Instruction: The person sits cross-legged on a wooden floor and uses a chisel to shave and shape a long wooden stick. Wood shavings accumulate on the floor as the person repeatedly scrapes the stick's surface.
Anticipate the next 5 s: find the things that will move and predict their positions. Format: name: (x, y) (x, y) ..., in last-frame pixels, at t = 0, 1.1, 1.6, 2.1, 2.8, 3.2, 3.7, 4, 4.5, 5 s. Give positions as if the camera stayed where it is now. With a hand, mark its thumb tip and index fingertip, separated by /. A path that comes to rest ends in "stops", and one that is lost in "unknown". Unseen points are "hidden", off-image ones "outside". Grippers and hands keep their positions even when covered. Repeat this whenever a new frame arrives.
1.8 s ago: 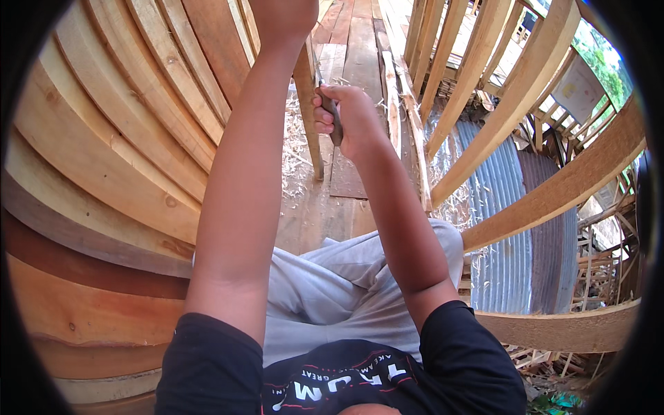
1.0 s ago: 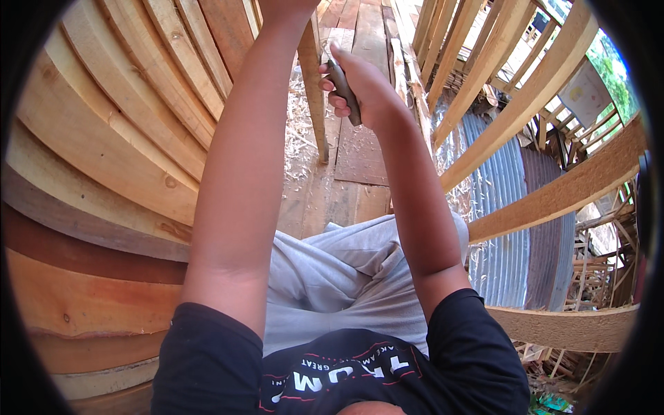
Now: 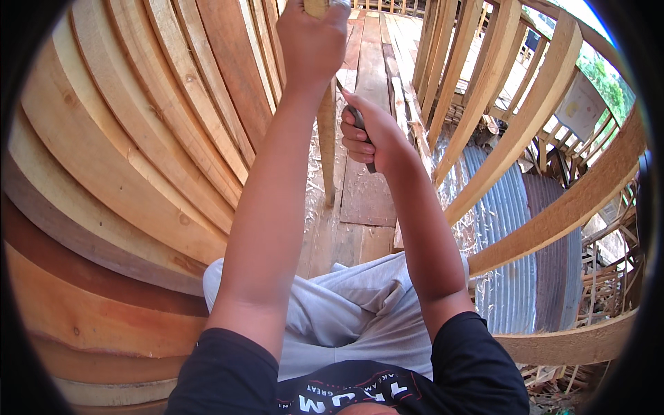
long wooden stick with bark patches: (326, 104) (316, 85) (317, 64) (344, 53) (362, 120) (352, 139) (354, 138) (360, 144) (374, 143) (347, 150)
dark-handled carving knife: (353, 112) (376, 155) (351, 158) (360, 142) (367, 157) (382, 161) (374, 160) (383, 163) (383, 171) (350, 173)
left hand: (343, 5)/outside (319, 16)/(319, 16) (336, 55)/(329, 23) (335, 202)/(324, 188) (342, 212)/(339, 202) (339, 210)/(335, 207) (329, 199)/(339, 203) (335, 201)/(344, 208) (360, 188)/(368, 199) (331, 207)/(332, 213)
right hand: (348, 93)/(359, 122) (358, 168)/(372, 173) (329, 176)/(345, 174) (335, 156)/(348, 157) (352, 158)/(361, 171) (377, 167)/(382, 176) (371, 166)/(375, 175) (378, 165)/(376, 174) (385, 160)/(379, 159) (348, 181)/(346, 179)

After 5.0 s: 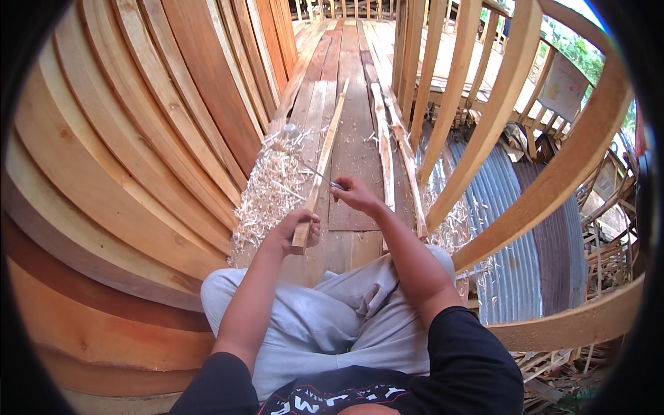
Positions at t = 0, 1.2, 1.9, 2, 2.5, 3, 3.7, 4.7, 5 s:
long wooden stick with bark patches: (324, 161) (316, 170) (312, 178) stops
dark-handled carving knife: (330, 183) (336, 178) (315, 213) (327, 194) stops
left hand: (313, 217)/(315, 222) (299, 222)/(311, 223) (301, 213)/(309, 226) (303, 214)/(313, 228) (303, 215)/(314, 229) (301, 214)/(312, 228) (302, 216)/(314, 231) stops
right hand: (328, 190)/(327, 189) (338, 183)/(341, 201) (327, 194)/(335, 209) (334, 188)/(341, 202) (338, 182)/(346, 197) (334, 186)/(342, 202) (334, 181)/(343, 196) (338, 183)/(347, 193) (337, 184)/(347, 200)

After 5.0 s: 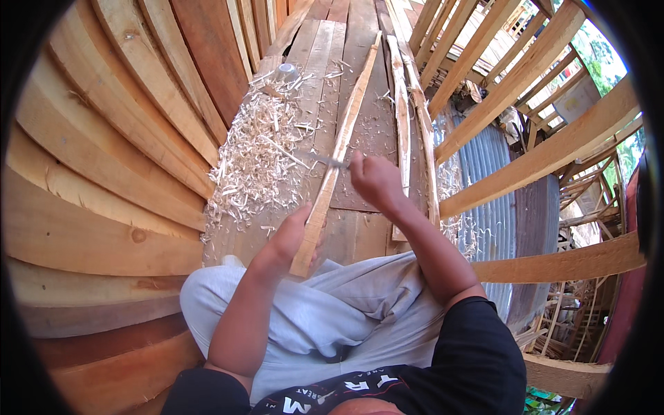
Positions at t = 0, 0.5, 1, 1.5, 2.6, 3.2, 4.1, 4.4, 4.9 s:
long wooden stick with bark patches: (340, 148) (349, 152) (345, 146) (346, 148) (336, 148) (331, 153) (327, 156) stops
dark-handled carving knife: (340, 165) (362, 148) (353, 144) (344, 160) (331, 186) (325, 187) (326, 178) (355, 163) (327, 187)
left hand: (312, 199)/(325, 224) (315, 201)/(329, 227) (313, 201)/(327, 226) (314, 210)/(330, 235) (313, 240)/(297, 221) (314, 237)/(297, 223) (315, 240)/(298, 226) (317, 242)/(302, 229) (319, 234)/(310, 223)
right hand: (360, 154)/(366, 174) (370, 145)/(370, 163) (366, 142)/(370, 164) (363, 146)/(366, 161) (351, 162)/(361, 183) (348, 167)/(357, 187) (353, 157)/(358, 178) (365, 160)/(367, 176) (344, 170)/(355, 192)

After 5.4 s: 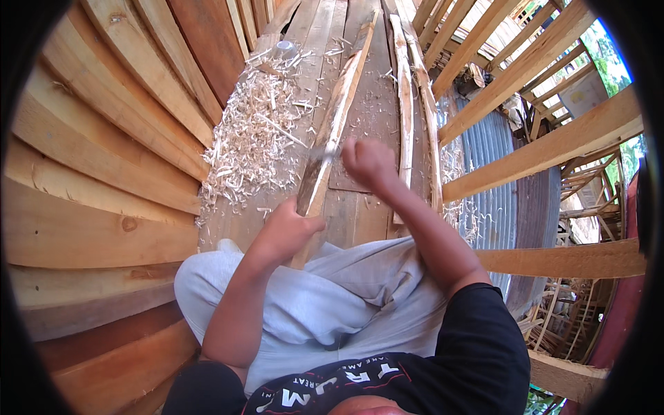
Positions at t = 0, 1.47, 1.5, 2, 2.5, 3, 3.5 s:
dark-handled carving knife: (335, 153) (348, 135) (354, 135) (337, 137) (356, 130) (347, 132) (346, 134)
left hand: (319, 220)/(309, 209) (323, 222)/(309, 208) (325, 222)/(311, 209) (314, 217)/(294, 201) (322, 232)/(299, 208) (318, 228)/(294, 210) (326, 234)/(305, 213)
right hand: (350, 133)/(358, 154) (360, 128)/(362, 146) (364, 126)/(366, 144) (354, 137)/(359, 158) (356, 127)/(369, 145) (353, 129)/(363, 148) (364, 120)/(370, 138)

